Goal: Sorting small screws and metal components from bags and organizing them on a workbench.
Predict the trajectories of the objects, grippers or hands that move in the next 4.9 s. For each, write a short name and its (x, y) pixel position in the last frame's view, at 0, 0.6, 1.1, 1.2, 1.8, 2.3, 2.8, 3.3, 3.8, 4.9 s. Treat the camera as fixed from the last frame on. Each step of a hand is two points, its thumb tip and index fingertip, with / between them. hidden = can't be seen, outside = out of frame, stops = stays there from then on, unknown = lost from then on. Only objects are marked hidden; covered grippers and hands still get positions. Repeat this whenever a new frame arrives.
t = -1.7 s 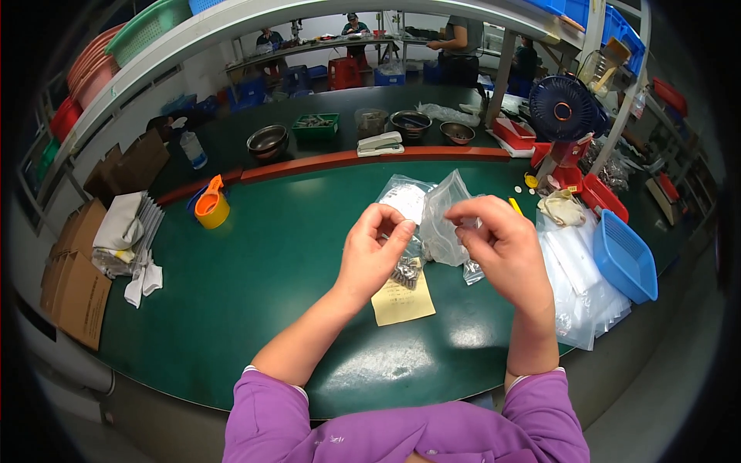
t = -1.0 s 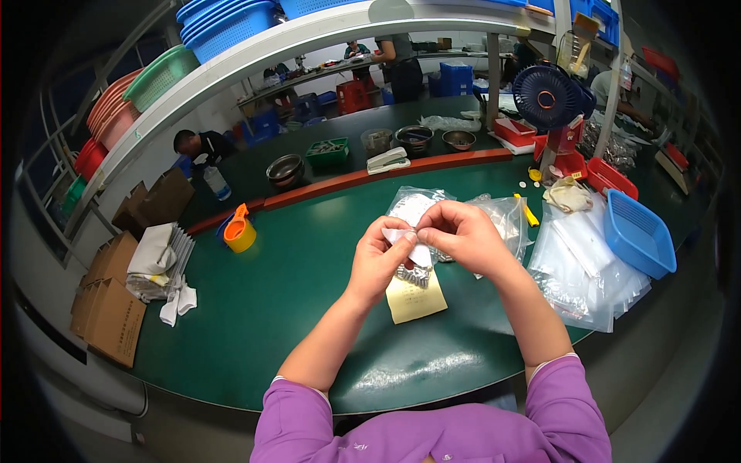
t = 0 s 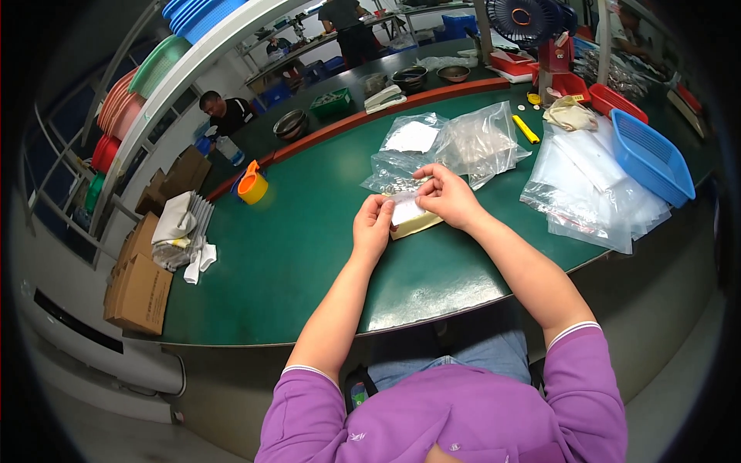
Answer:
small white paper slip: (406, 208) (406, 203) (408, 201) (410, 200) (521, 123) (465, 156) (437, 163) (409, 170) (384, 177) (404, 194)
clear bag with a few metal pins: (477, 145) (477, 145) (477, 145) (477, 145) (477, 145) (470, 144) (447, 119) (410, 89) (388, 151) (426, 193)
left hand: (390, 200)/(392, 204) (389, 202)/(390, 197) (392, 203)/(393, 196) (394, 202)/(395, 196) (394, 201)/(396, 195) (399, 202)/(401, 196) (394, 199)/(396, 194) (399, 194)/(392, 183) (370, 182)/(377, 176) (389, 211)/(389, 186)
right hand: (420, 200)/(417, 177) (422, 197)/(417, 175) (423, 198)/(417, 180) (423, 199)/(420, 187) (534, 126)/(536, 131) (497, 134)/(506, 126) (462, 96)/(453, 90) (434, 69)/(414, 66) (434, 119)/(439, 112) (420, 193)/(419, 174)

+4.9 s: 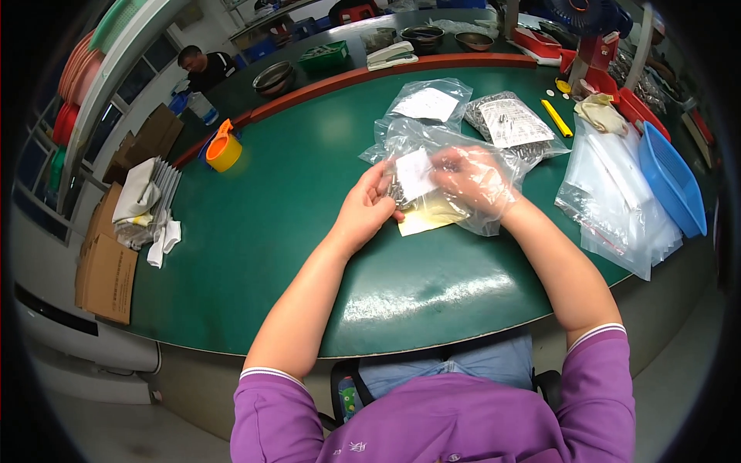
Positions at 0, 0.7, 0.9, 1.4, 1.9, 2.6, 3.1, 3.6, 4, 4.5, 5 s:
small white paper slip: (415, 174) hidden hidden hidden (449, 190) (434, 169) stops
clear bag with a few metal pins: (446, 177) (451, 176) (449, 177) (451, 184) (425, 170) (426, 152) stops
left hand: (394, 193)/(394, 161) (403, 197)/(393, 167) (404, 200)/(391, 165) (401, 197)/(383, 164) (372, 181)/(363, 164) (405, 202)/(446, 209) (426, 235)/(445, 206) (429, 226)/(444, 207) (427, 218)/(443, 209) (423, 213)/(430, 219) (422, 210)/(428, 221)
right hand: (438, 176)/(437, 152) (450, 187)/(434, 175) (448, 184)/(440, 171) (435, 209)/(427, 193) (462, 186)/(453, 178) (444, 233)/(422, 219) (447, 220)/(438, 207) (445, 218)/(438, 207) (443, 220)/(436, 209) (440, 213)/(435, 203) (437, 210)/(430, 200)

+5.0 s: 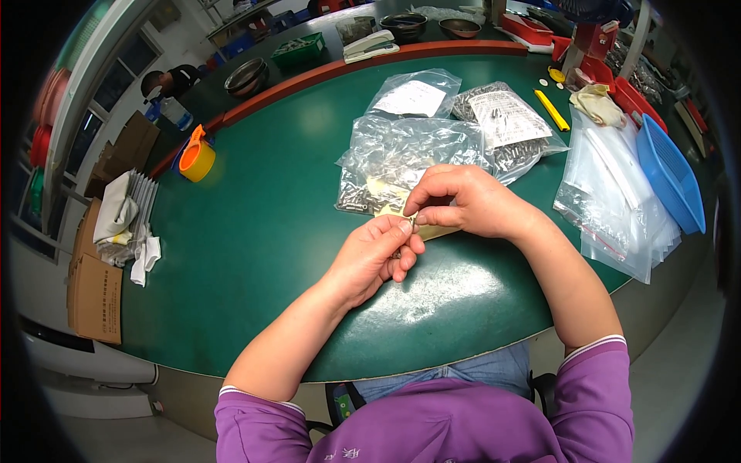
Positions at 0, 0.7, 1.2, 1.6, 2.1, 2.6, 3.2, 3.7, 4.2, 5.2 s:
small white paper slip: (419, 179) (419, 179) (419, 179) (419, 179) (419, 179) (419, 179) hidden hidden (326, 194) hidden
clear bag with a few metal pins: (406, 161) (406, 161) (406, 161) (406, 161) (406, 161) (406, 161) (408, 187) (396, 195) (311, 161) (213, 110)
handful of small metal pins: (408, 229) (403, 235) (400, 235) (401, 236) (399, 236) (393, 246) (414, 319) hidden hidden hidden
left hand: (407, 220)/(415, 231) (401, 216)/(413, 232) (398, 217)/(410, 232) (400, 219)/(411, 232) (397, 216)/(409, 231) (400, 220)/(412, 223) (434, 289)/(455, 287) (329, 206)/(347, 191) (271, 125)/(279, 126) (216, 116)/(210, 85)

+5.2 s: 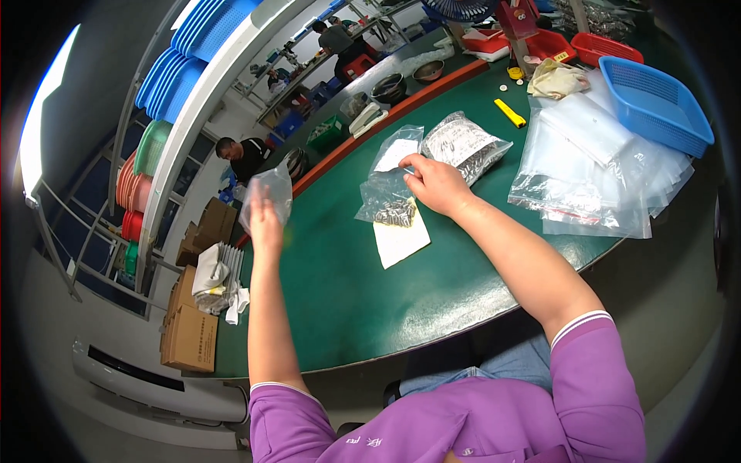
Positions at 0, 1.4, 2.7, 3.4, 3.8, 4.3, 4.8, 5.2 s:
clear bag with a few metal pins: (269, 199) (314, 252) stops
clear bag of pins with large white label: (390, 179) (393, 187) (403, 192) (415, 194) (413, 190) (414, 196) (373, 209) (373, 211)
yellow paper note: (401, 236) (401, 236) (384, 239) (355, 244) stops
left hand: (271, 202)/(262, 183) (380, 223)/(380, 211) (386, 222)/(377, 208) (393, 219)/(374, 207) (383, 218)/(376, 208) (373, 208)/(369, 210) (329, 200)/(331, 197) (330, 196)/(342, 189)
right hand: (411, 177)/(408, 166) (410, 216)/(405, 202) (442, 176)/(430, 175) (412, 193)/(407, 185) (396, 193)/(400, 179) (402, 193)/(397, 183) (399, 231)/(385, 209) (404, 239)/(389, 214)

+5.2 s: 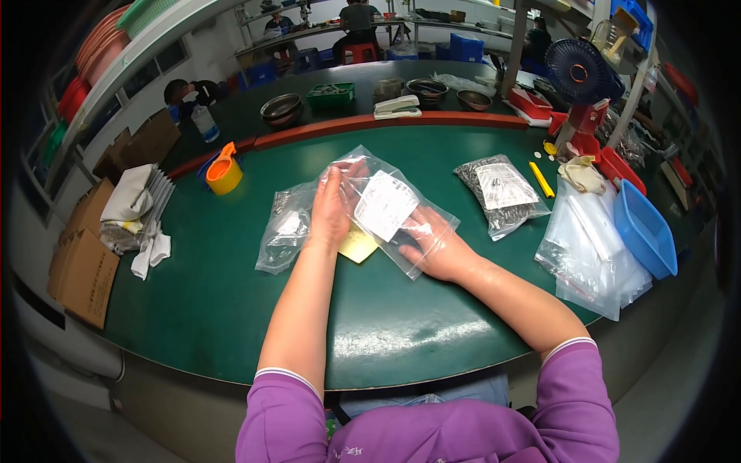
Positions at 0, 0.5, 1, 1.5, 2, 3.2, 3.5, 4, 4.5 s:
clear bag of pins with large white label: (388, 208) (384, 220) (390, 216) (401, 196) (394, 193) stops
pale yellow printed cloth: (581, 175) (581, 175) (581, 175) (581, 175) (581, 175) (582, 175) (573, 169) (508, 171) (399, 319)
left hand: (334, 167)/(349, 166) (332, 174)/(351, 173) (337, 171)/(360, 167) (358, 183)/(384, 186) (349, 177)/(354, 173) (307, 199)/(312, 191) (320, 206)/(329, 195) (401, 244)/(381, 201) (344, 307)/(367, 287)
right hand: (404, 252)/(397, 218) (445, 214)/(437, 206) (396, 190)/(392, 188) (414, 171)/(402, 166) (514, 160)/(488, 151) (581, 202)/(579, 188) (587, 171)/(586, 171) (573, 118)/(574, 103) (452, 303)/(450, 251)

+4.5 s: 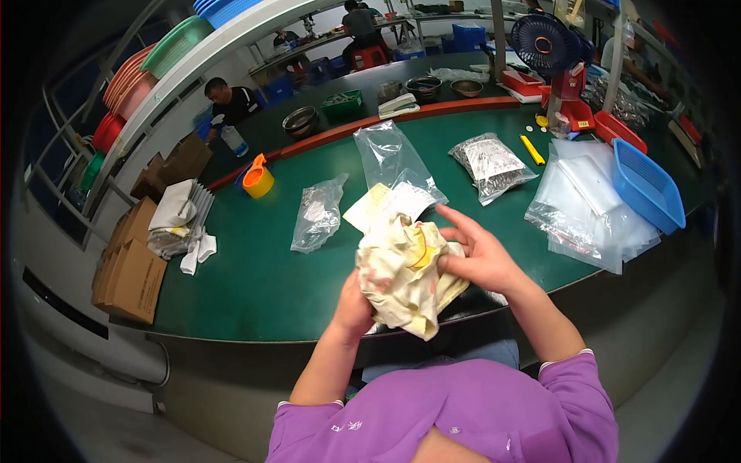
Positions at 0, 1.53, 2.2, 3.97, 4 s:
pale yellow printed cloth: (405, 274) (438, 270) (428, 276) (394, 285) (395, 284)
left hand: (359, 265)/(377, 250) (268, 317)/(259, 317) (388, 311)/(379, 270) (384, 234)/(380, 224) (380, 232)/(374, 222)
right hand: (444, 255)/(442, 215) (580, 223)/(580, 223) (467, 282)/(455, 249) (402, 189)/(421, 164) (401, 187)/(420, 165)

